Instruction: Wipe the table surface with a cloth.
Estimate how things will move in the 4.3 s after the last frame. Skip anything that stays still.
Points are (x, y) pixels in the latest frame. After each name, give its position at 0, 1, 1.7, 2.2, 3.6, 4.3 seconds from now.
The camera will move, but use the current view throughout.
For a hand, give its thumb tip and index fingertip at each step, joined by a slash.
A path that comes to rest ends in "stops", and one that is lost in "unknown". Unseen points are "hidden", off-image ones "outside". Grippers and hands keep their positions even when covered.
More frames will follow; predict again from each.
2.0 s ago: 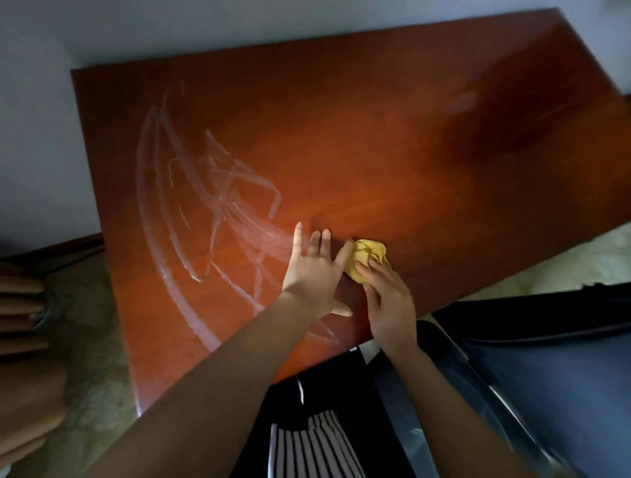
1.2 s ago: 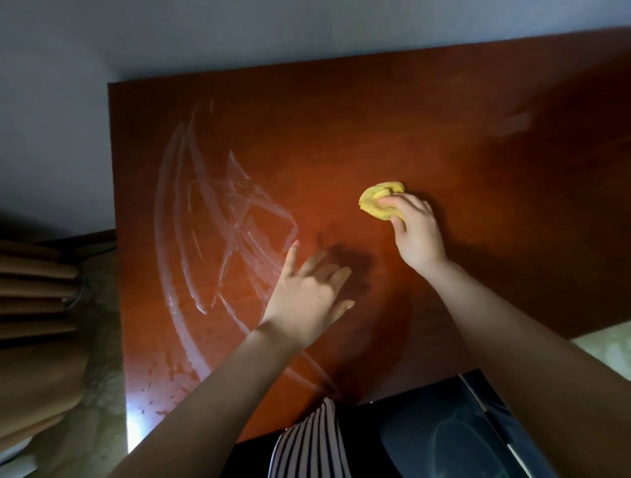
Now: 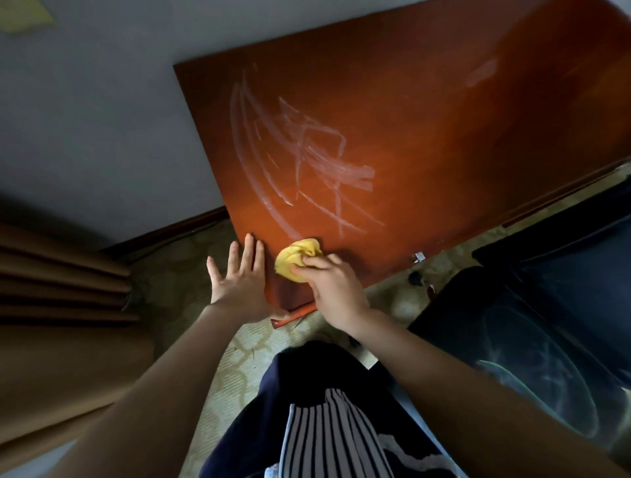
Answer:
yellow cloth: (298, 259) (345, 196) (325, 266) (366, 187) (352, 234) (336, 229)
left hand: (294, 315)/(258, 238) (258, 321)/(257, 238) (242, 300)/(257, 237) (250, 290)/(256, 235) (344, 230)/(347, 240) (322, 219)/(324, 216)
right hand: (320, 287)/(295, 270) (354, 216)/(340, 193) (355, 278)/(328, 271) (383, 197)/(366, 186) (357, 238)/(343, 218) (343, 233)/(337, 221)

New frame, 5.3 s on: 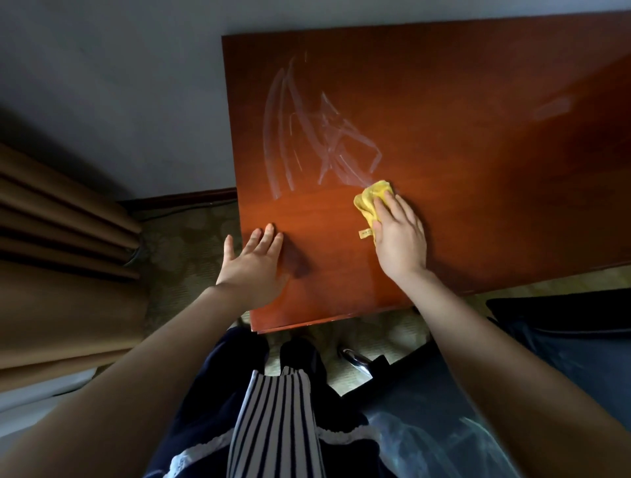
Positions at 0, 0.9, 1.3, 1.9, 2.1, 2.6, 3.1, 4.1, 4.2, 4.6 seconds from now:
yellow cloth: (376, 204) (355, 259) (414, 179) (316, 232) (325, 279) (440, 241) (353, 177) (252, 172) (245, 155) (256, 172)
left hand: (290, 266)/(280, 226) (285, 265)/(278, 228) (279, 264)/(279, 227) (270, 265)/(278, 226) (270, 266)/(278, 226) (273, 268)/(277, 227) (265, 239)/(268, 205) (266, 245)/(232, 173) (271, 240)/(232, 173) (282, 236)/(230, 175)
right hand: (375, 222)/(378, 197) (382, 275)/(357, 256) (427, 195)/(414, 171) (326, 265)/(312, 233) (348, 300)/(322, 278) (447, 262)/(441, 238) (355, 189)/(354, 167) (280, 179)/(249, 167) (273, 166)/(245, 152) (278, 188)/(254, 170)

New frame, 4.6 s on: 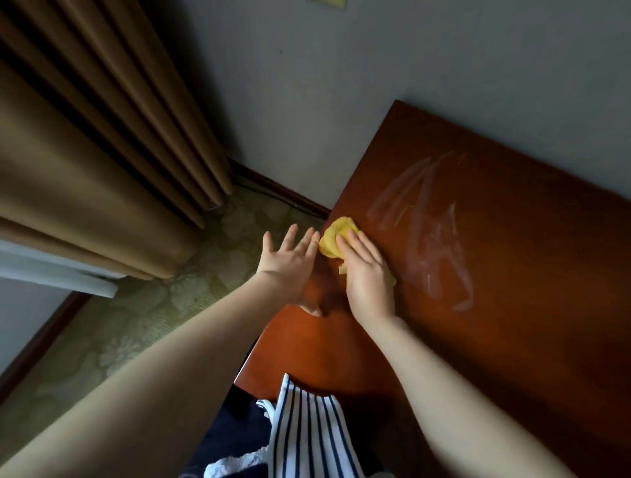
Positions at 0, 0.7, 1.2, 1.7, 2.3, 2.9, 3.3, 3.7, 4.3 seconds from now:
yellow cloth: (340, 239) (353, 249) (347, 249) (435, 292) (415, 225) (374, 325) (363, 248) (353, 188) (294, 338)
left hand: (321, 315)/(317, 228) (320, 316)/(317, 227) (320, 316)/(315, 228) (320, 316)/(317, 227) (320, 317)/(317, 228) (322, 317)/(318, 228) (311, 312)/(320, 230) (286, 270)/(286, 225) (286, 280)/(281, 255)
right hand: (350, 265)/(340, 236) (369, 279)/(352, 243) (362, 280)/(346, 246) (447, 333)/(439, 292) (424, 250)/(418, 215) (398, 353)/(369, 324) (382, 272)/(363, 243) (366, 210)/(355, 180) (299, 368)/(290, 346)

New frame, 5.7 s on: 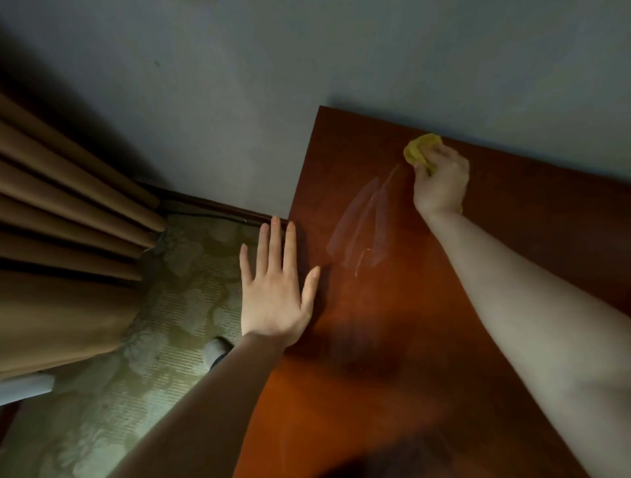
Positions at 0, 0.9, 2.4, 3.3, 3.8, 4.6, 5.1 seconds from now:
yellow cloth: (423, 153) (390, 232) (365, 153) (333, 264) (427, 188) (312, 178) (400, 312)
left hand: (314, 262)/(286, 221) (314, 261)/(296, 222) (310, 259)/(288, 220) (320, 264)/(285, 219) (315, 263)/(291, 222) (310, 263)/(289, 223) (321, 260)/(298, 216)
right hand: (423, 160)/(425, 142) (396, 248)/(387, 226) (368, 165)/(363, 148) (343, 280)/(329, 262) (431, 204)/(426, 185) (318, 192)/(305, 181) (416, 327)/(396, 310)

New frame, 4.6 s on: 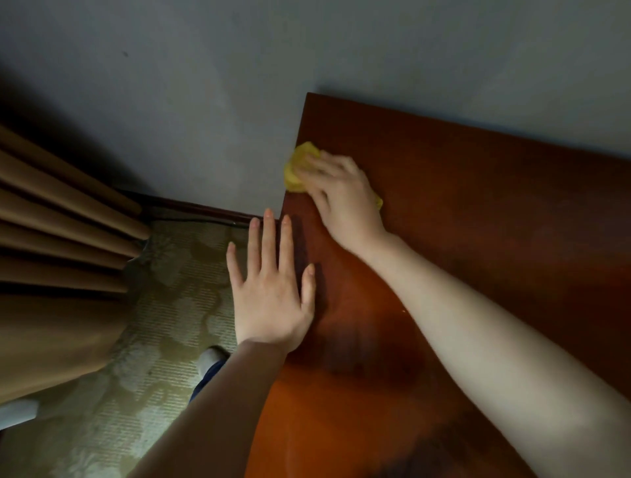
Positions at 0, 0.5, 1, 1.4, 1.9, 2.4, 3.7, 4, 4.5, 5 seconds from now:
yellow cloth: (304, 169) (407, 308) (501, 190) (480, 130) (377, 203) (490, 183) (484, 216) (564, 185) (484, 133) (321, 165)
left hand: (307, 261)/(281, 219) (319, 257)/(291, 211) (357, 223)/(338, 176) (361, 221)/(334, 174) (361, 220)/(334, 173) (360, 219)/(334, 171) (378, 241)/(368, 192) (394, 234)/(382, 189) (338, 209)/(329, 157) (253, 211)/(264, 160)
right hand: (311, 184)/(296, 173) (426, 323)/(403, 306) (506, 206)/(499, 186) (480, 136)/(480, 117) (382, 220)/(370, 203) (492, 200)/(488, 180) (489, 237)/(483, 212) (568, 199)/(565, 179) (480, 140)/(481, 118) (319, 185)/(309, 162)

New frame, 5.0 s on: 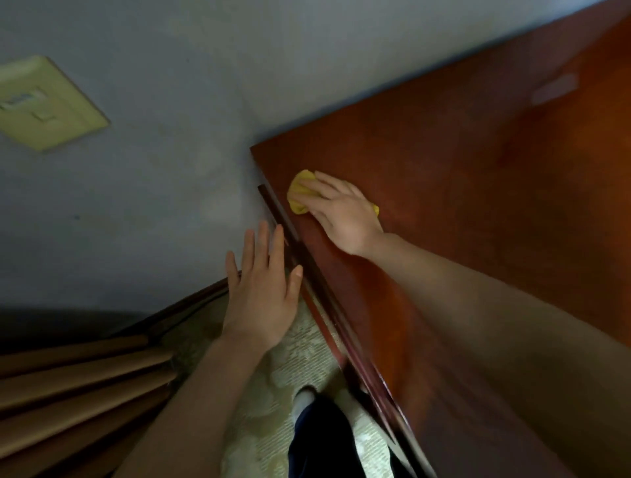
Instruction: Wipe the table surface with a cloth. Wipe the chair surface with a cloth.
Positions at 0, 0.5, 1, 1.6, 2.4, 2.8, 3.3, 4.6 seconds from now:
yellow cloth: (305, 192) (381, 329) (539, 397) outside (481, 471) outside hidden hidden
left hand: (297, 259)/(273, 218) (372, 364)/(362, 277) (446, 463)/(465, 341) (444, 462)/(463, 340) (471, 417)/(437, 378) outside unknown
right hand: (314, 208)/(294, 196) (381, 362)/(366, 335) (543, 425)/(528, 391) outside/(617, 303) outside/(470, 470) outside unknown

